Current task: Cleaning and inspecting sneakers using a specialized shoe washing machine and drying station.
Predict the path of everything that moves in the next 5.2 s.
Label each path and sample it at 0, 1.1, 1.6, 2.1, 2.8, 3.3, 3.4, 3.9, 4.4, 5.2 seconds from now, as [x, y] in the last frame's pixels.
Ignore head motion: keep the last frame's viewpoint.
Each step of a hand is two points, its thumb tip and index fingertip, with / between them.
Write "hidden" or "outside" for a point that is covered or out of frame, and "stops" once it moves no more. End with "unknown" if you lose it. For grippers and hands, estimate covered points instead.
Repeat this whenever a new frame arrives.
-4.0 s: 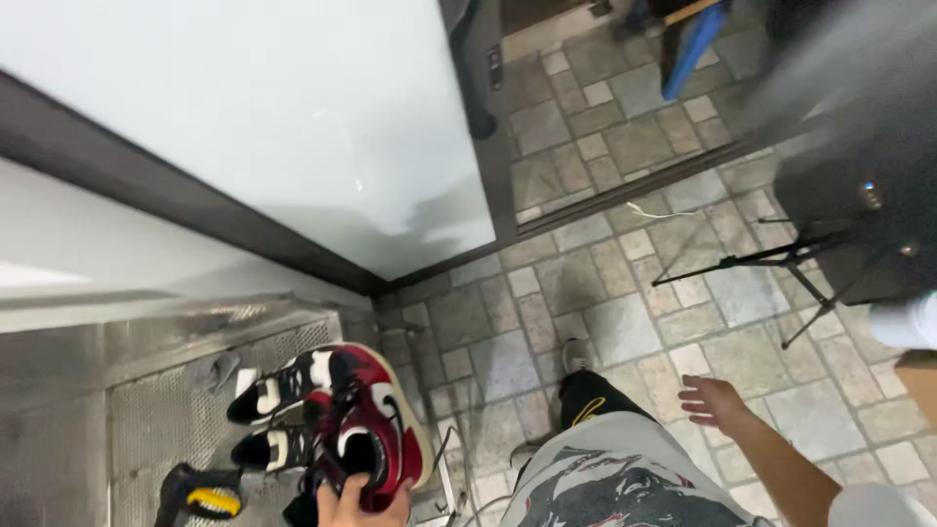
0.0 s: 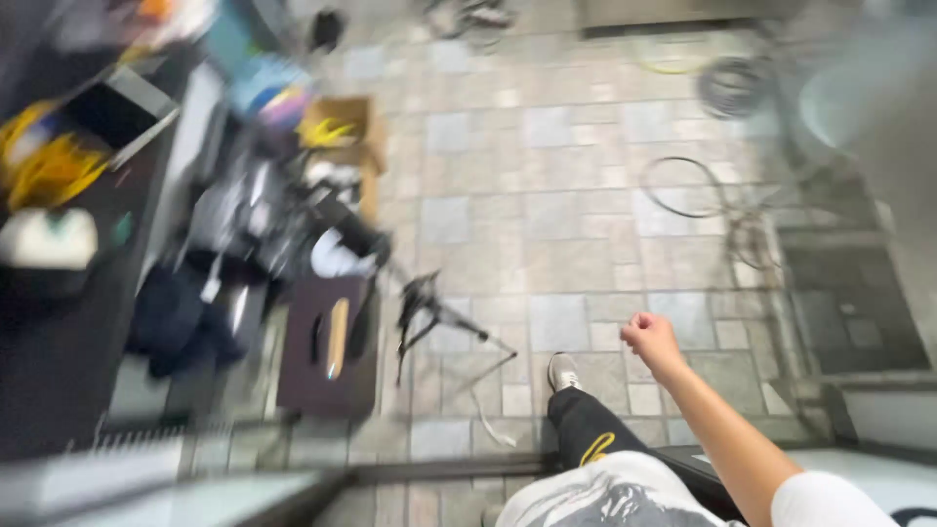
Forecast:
black and white sneaker: [859, 63] [859, 63] outside outside outside outside outside outside outside outside
black and white sneaker: [852, 273] [852, 273] [852, 273] [852, 273] [852, 273] [852, 273] [852, 273] [852, 273] [871, 269] [884, 228]
right hand: [623, 331]/[631, 335] [727, 211]/[743, 245] [819, 144]/[858, 175] [934, 78]/outside [923, 292]/[924, 299] [914, 277]/[917, 290] [905, 290]/[908, 302] outside [934, 218]/outside outside

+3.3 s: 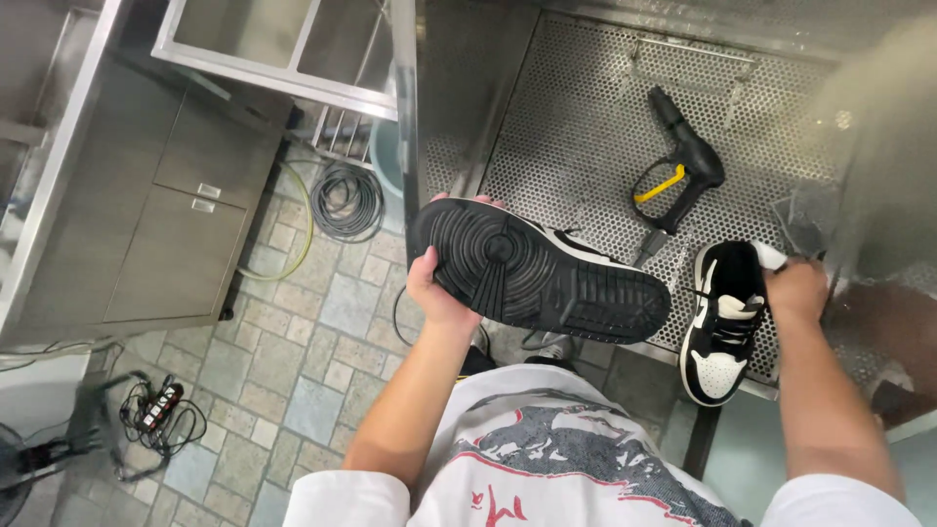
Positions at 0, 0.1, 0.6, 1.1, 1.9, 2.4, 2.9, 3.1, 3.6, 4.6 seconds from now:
black and white sneaker: [536, 274] [537, 281] [504, 275] [484, 291] [439, 311] [435, 311] [440, 315] [436, 314] [413, 311] [345, 306]
black and white sneaker: [722, 322] [722, 322] [722, 322] [740, 329] [696, 292] [730, 263] [703, 267] [695, 259] [655, 253] [577, 231]
left hand: [429, 256]/[446, 198] [421, 255]/[443, 200] [374, 256]/[400, 201] [358, 284]/[375, 223] [367, 330]/[361, 245] [357, 331]/[344, 252] [381, 337]/[359, 259] [384, 338]/[362, 261] [365, 332]/[341, 259] [294, 343]/[273, 282]
right hand: [764, 264]/[779, 262] [770, 269]/[784, 268] [829, 293]/[821, 291] [731, 294]/[751, 289] [735, 296]/[737, 288] [831, 263]/[815, 257] [773, 284]/[772, 274] [760, 273]/[761, 264] [662, 228]/[669, 223] [691, 271]/[708, 253]

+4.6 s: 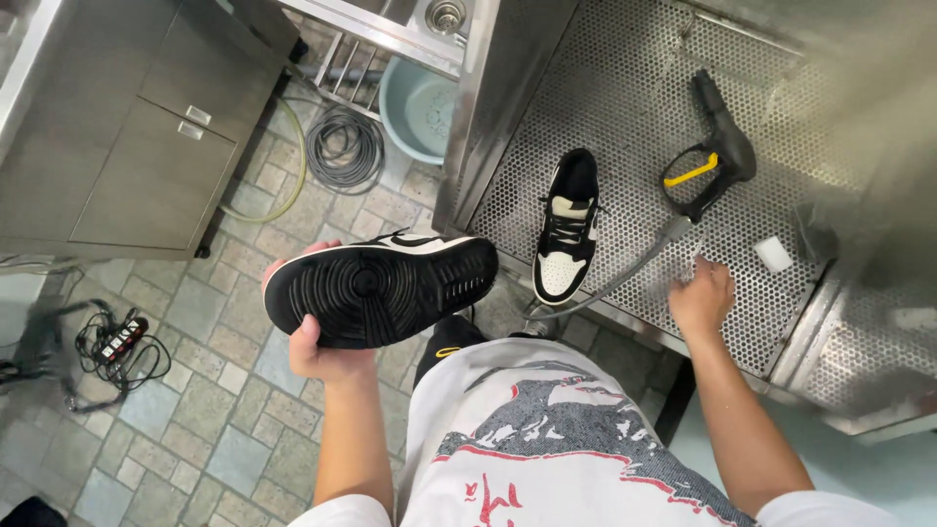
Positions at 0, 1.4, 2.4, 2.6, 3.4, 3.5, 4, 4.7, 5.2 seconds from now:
black and white sneaker: [381, 288] [177, 520] outside outside outside outside outside outside outside
black and white sneaker: [567, 225] [367, 287] [143, 230] [163, 236] [166, 239] [159, 242] [27, 291] outside [167, 194]
left hand: [308, 324]/[280, 256] outside outside outside outside outside outside outside outside
right hand: [671, 272]/[688, 256] [423, 291]/[394, 262] [161, 303]/[143, 289] [153, 248]/[145, 198] [152, 242]/[132, 228] [123, 245]/[118, 230] outside outside [127, 198]/[149, 184]

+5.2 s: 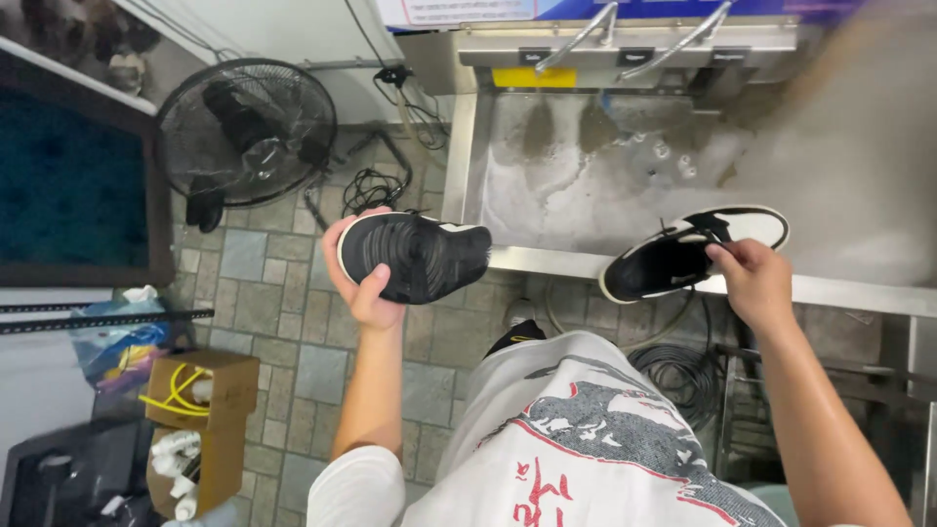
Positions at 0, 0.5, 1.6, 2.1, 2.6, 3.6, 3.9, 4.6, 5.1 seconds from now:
black and white sneaker: [413, 258] [423, 259] [528, 249] [517, 285] [443, 271] [497, 249] [494, 247] [533, 246] [529, 247]
left hand: [382, 270]/[345, 216] [357, 276]/[346, 213] [501, 280]/[504, 234] [530, 314]/[502, 277] [428, 310]/[446, 204] [501, 202]/[545, 226] [516, 194]/[531, 197] [515, 224]/[522, 200] [509, 225]/[514, 204]
right hand: [712, 248]/[723, 254] [702, 272]/[724, 271] [611, 318]/[674, 220] [605, 322]/[607, 316] [513, 361]/[513, 351] [498, 238]/[498, 231] [504, 221]/[506, 212] [549, 238]/[549, 225] [579, 246]/[575, 224]

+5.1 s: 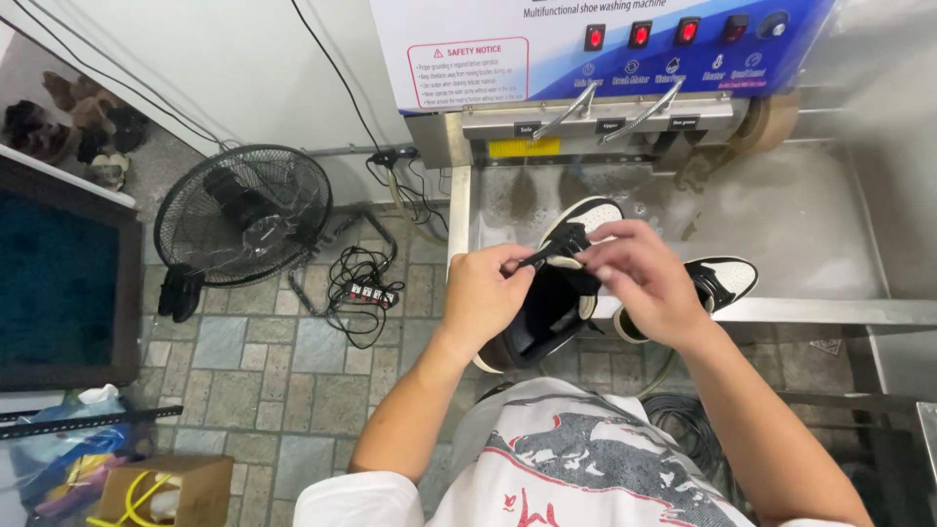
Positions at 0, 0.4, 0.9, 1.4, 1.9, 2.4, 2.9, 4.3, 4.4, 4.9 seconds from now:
black and white sneaker: [550, 285] [549, 293] [554, 294] [543, 278] [537, 264] [527, 245] [505, 224] [494, 221] [490, 217] [493, 201]
left hand: [528, 268]/[530, 249] [532, 272]/[539, 238] [528, 249]/[532, 225] [520, 252]/[522, 231] [519, 242]/[523, 224] [510, 243]/[514, 227] [494, 238]/[496, 226] [484, 229]/[487, 224] [484, 229]/[486, 225] [476, 238]/[471, 233]
right hand: [598, 279]/[593, 259] [593, 262]/[594, 249] [589, 274]/[589, 261] [584, 270]/[591, 263] [571, 260]/[572, 256] [570, 262]/[572, 258] [553, 259]/[557, 252] [537, 264]/[539, 263] [534, 259]/[538, 257] [505, 278]/[519, 256]

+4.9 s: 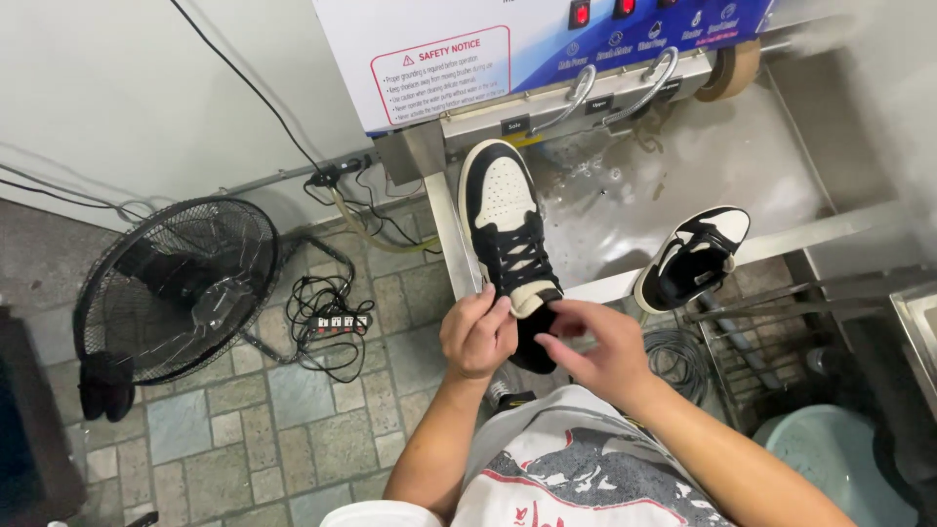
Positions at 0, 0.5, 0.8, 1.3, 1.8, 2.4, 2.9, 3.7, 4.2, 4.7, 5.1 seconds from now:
black and white sneaker: [512, 252] [547, 272] [592, 302] [607, 331] [616, 330] [613, 273] [606, 283] [589, 297] [591, 303] [579, 257] [537, 255]
left hand: [505, 297]/[503, 297] [527, 295]/[526, 286] [565, 285]/[558, 264] [579, 270]/[573, 253] [581, 269]/[579, 258] [607, 284]/[605, 279] [594, 291]/[593, 289] [565, 283]/[560, 283] [580, 276]/[575, 274] [575, 267]/[575, 282] [576, 272]/[578, 292]
right hand: [547, 331]/[555, 305] [594, 280]/[593, 264] [624, 257]/[623, 247] [631, 281]/[614, 260] [610, 244]/[635, 245] [614, 283]/[625, 277] [602, 295]/[612, 285] [622, 276]/[628, 239] [614, 277]/[607, 259] [595, 264]/[610, 252] [560, 277]/[560, 267]

